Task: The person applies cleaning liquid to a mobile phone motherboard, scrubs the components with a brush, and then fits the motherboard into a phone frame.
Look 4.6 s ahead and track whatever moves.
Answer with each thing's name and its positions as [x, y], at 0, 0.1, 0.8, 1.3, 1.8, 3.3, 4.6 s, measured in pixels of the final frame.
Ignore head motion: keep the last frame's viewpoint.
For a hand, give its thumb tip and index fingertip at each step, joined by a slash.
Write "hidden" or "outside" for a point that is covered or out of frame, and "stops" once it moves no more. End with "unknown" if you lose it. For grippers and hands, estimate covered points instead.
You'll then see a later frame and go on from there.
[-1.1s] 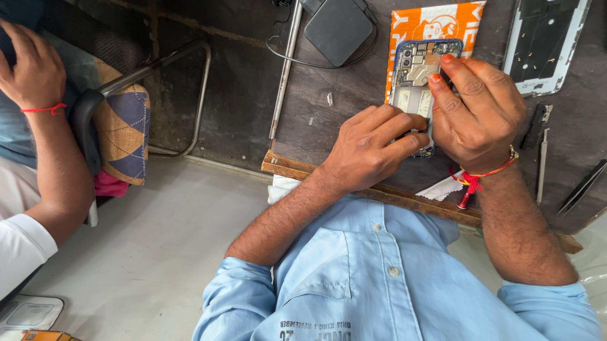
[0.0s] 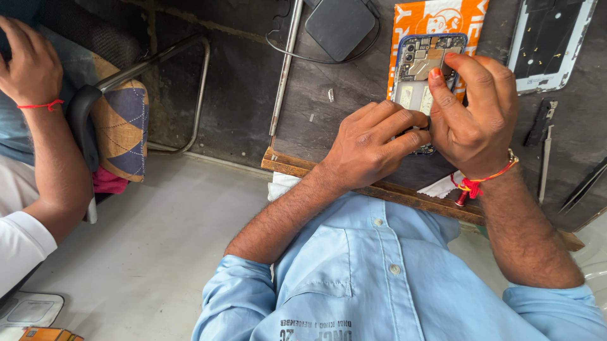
blue phone frame: [426, 94] [426, 93] [428, 90] [420, 91] [421, 89] [428, 97] [436, 88]
phone motherboard: [430, 58] [430, 57] [433, 54] [425, 55] [426, 53] [415, 63] [436, 50]
orange and white packet: [435, 54] [435, 54] [435, 54] [435, 54] [435, 54] [431, 71] [425, 68]
left hand: [409, 146]/[425, 135] [408, 144]/[424, 134] [407, 144]/[425, 134] [406, 140]/[421, 133] [410, 128]/[430, 116] [389, 98]/[392, 66] [419, 59]/[416, 18]
right hand: [437, 89]/[431, 72] [436, 91]/[430, 73] [427, 88]/[416, 73] [442, 86]/[429, 65] [455, 84]/[439, 67] [418, 161]/[476, 106] [408, 150]/[473, 102]

